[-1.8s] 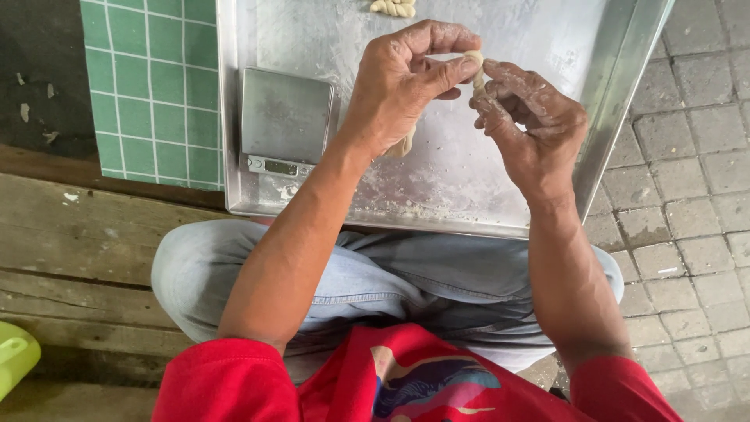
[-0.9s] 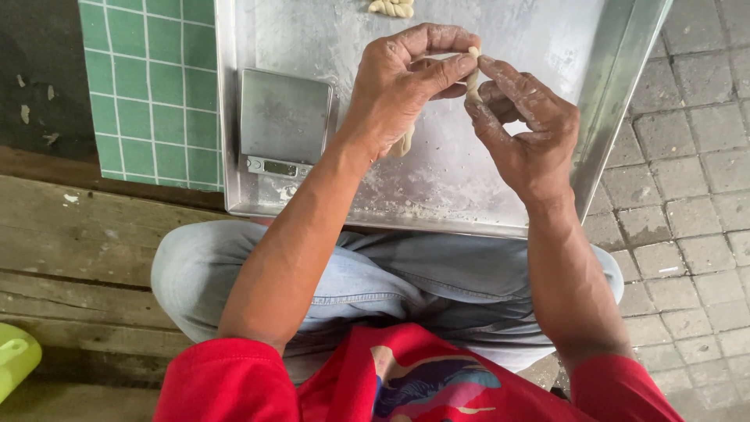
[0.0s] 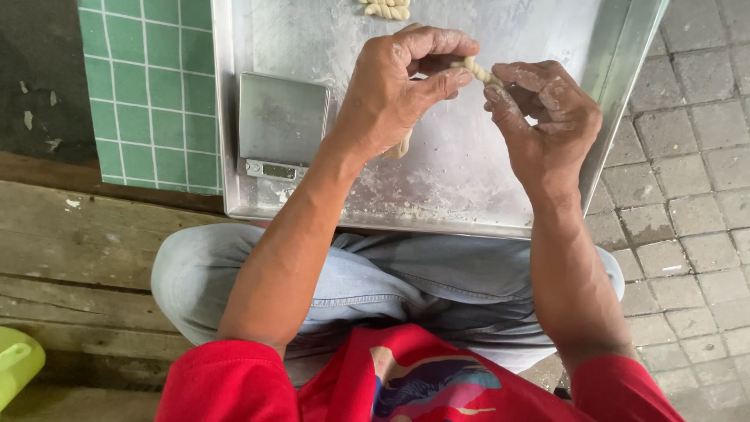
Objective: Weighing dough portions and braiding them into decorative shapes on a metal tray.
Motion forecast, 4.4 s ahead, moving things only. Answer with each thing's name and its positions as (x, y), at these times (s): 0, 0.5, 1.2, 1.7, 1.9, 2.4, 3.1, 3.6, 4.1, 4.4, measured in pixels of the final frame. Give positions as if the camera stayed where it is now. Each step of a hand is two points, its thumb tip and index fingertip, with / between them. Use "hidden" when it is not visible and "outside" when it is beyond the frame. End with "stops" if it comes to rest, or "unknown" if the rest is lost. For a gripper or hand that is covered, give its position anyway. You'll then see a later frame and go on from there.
small dough strand: (478, 71) (489, 70) (456, 76) (386, 22) (383, 22) (379, 28) (385, 19) stops
lump of dough: (398, 144) (398, 144) (398, 144) (398, 144) (398, 144) (398, 144) (398, 144) (392, 139) (409, 128) (431, 116)
left hand: (472, 77)/(475, 46) (472, 70)/(472, 55) (433, 80)/(434, 74) (364, 19)/(362, 15) (360, 22)/(348, 14) (320, 45)/(333, 24) (362, 24)/(363, 20) (398, 166)/(376, 126) (429, 149)/(393, 126) (429, 132)/(416, 96)
right hand: (488, 89)/(501, 70) (507, 86)/(520, 65) (476, 78)/(482, 69) (405, 34)/(407, 18) (408, 34)/(405, 12) (426, 87)/(425, 49) (398, 24)/(401, 16) (449, 116)/(446, 90) (429, 140)/(426, 120) (434, 130)/(445, 102)

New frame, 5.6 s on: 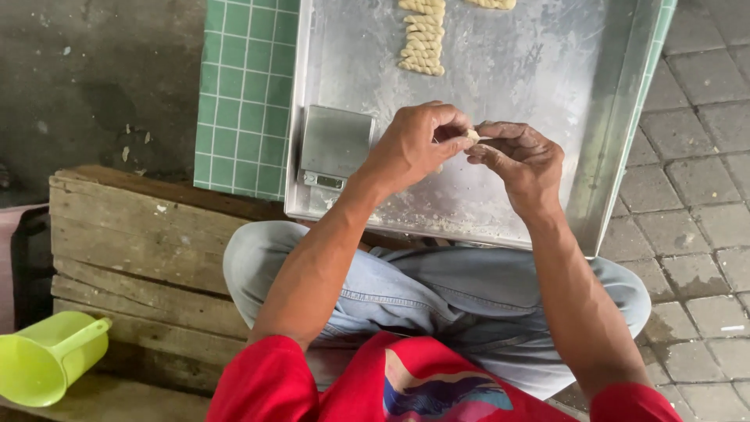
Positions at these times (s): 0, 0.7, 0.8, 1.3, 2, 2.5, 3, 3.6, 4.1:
small dough strand: (471, 137) (330, 138) (340, 137) (462, 141) (491, 141) (492, 133) (488, 139) (496, 139) (480, 130)
left hand: (471, 143)/(469, 135) (322, 138)/(307, 129) (324, 145)/(325, 138) (458, 150)/(460, 135) (488, 140)/(484, 144) (482, 136)/(492, 139) (476, 131)/(483, 133) (484, 135)/(487, 134) (485, 128)/(487, 120)
right hand: (476, 153)/(484, 133) (499, 125)/(499, 126) (494, 127)/(494, 131) (471, 144)/(474, 137) (493, 149)/(495, 140) (483, 140)/(497, 139) (497, 146)/(500, 131) (506, 148)/(503, 137) (472, 146)/(483, 127)

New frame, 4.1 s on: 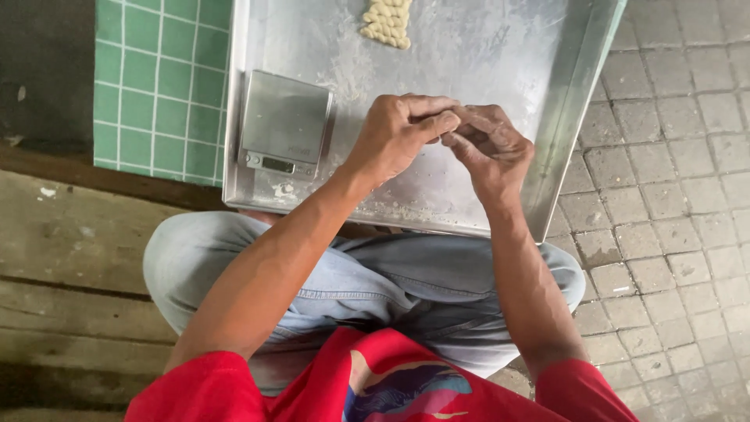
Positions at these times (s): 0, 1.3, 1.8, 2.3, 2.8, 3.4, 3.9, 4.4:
small dough strand: (451, 117) (464, 125) (433, 107) (283, 88) (354, 101) (444, 117) (440, 123) (452, 131)
left hand: (458, 116)/(458, 106) (479, 127)/(474, 131) (436, 117)/(439, 101) (265, 95)/(275, 80) (344, 102)/(342, 97) (451, 117)/(442, 115) (440, 122)/(433, 119) (452, 116)/(447, 135)
right hand: (443, 135)/(455, 114) (449, 132)/(464, 112) (445, 130)/(467, 97) (461, 114)/(466, 109) (432, 129)/(440, 112) (446, 129)/(453, 113) (433, 134)/(445, 126) (438, 141)/(450, 121)

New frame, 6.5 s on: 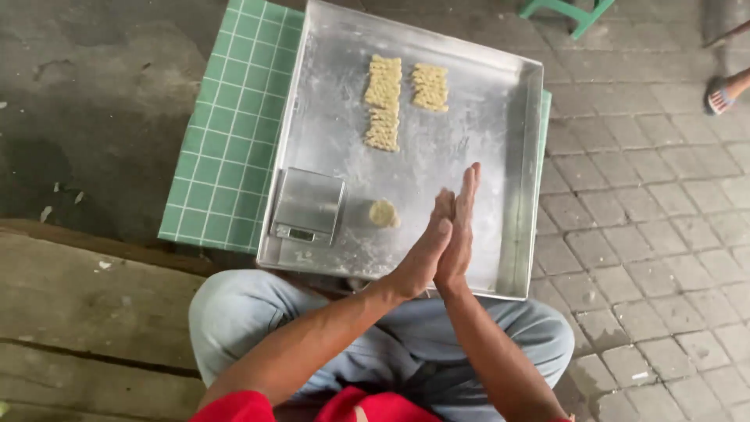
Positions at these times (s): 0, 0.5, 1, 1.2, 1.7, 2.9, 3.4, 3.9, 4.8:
left hand: (448, 209)/(446, 176) (435, 271)/(426, 267) (399, 294)/(410, 291) (404, 284)/(415, 284) (394, 288)/(414, 306) (503, 198)/(474, 150) (501, 202)/(494, 161) (497, 210)/(484, 164) unknown
right hand: (449, 214)/(477, 178) (430, 227)/(446, 197) (423, 143)/(453, 124) (425, 165)/(446, 139) (418, 149)/(446, 128) (519, 184)/(547, 187) (519, 189)/(545, 188) (521, 187)/(542, 188) (516, 188)/(542, 170)

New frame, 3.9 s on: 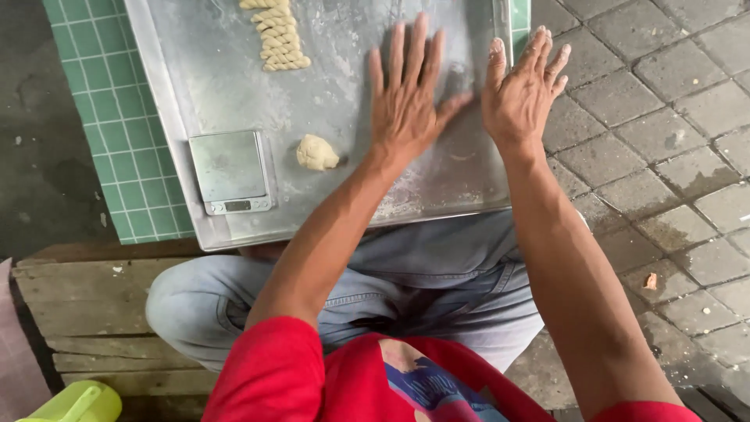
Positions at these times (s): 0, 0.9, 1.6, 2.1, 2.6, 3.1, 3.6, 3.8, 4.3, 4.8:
small dough strand: hidden hidden (408, 99) (407, 124) (400, 129) (322, 77) (333, 91) (336, 96) (353, 100) (352, 106)
right hand: (496, 48)/(546, 30) (483, 55)/(528, 5) (406, 143)/(426, 89) (403, 169)/(424, 114) (417, 121)/(420, 116) (412, 106)/(413, 67) (329, 111)/(351, 60) (334, 149)/(355, 98) (362, 95)/(365, 92) (345, 140)/(363, 89)

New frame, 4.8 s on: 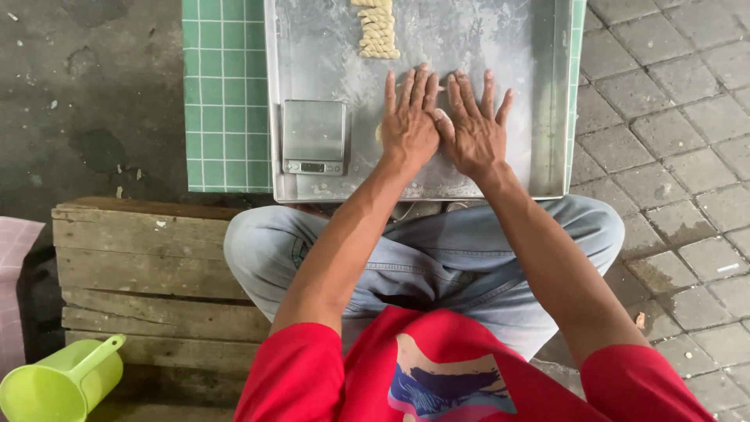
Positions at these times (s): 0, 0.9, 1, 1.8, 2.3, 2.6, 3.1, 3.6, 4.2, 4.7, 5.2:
small dough strand: (442, 89) (434, 112) (436, 112) (448, 105) (454, 112) (440, 91) (419, 72) (424, 68) (429, 69) (424, 72) (422, 60)
left hand: (438, 113)/(436, 73) (428, 154)/(424, 110) (424, 156)/(425, 108) (443, 140)/(439, 101) (440, 120)/(435, 120) (433, 106)/(437, 94) (415, 64)/(418, 54) (422, 52)/(417, 39) (422, 74)/(426, 65) (426, 62)/(430, 55) (419, 49)/(412, 57)
right hand: (436, 114)/(453, 77) (429, 150)/(447, 114) (433, 151)/(448, 116) (449, 137)/(462, 95) (462, 112)/(457, 115) (451, 79)/(450, 78) (436, 76)/(429, 73) (429, 81)/(428, 83) (435, 71)/(440, 66) (434, 80)/(432, 77) (426, 72)/(430, 67)

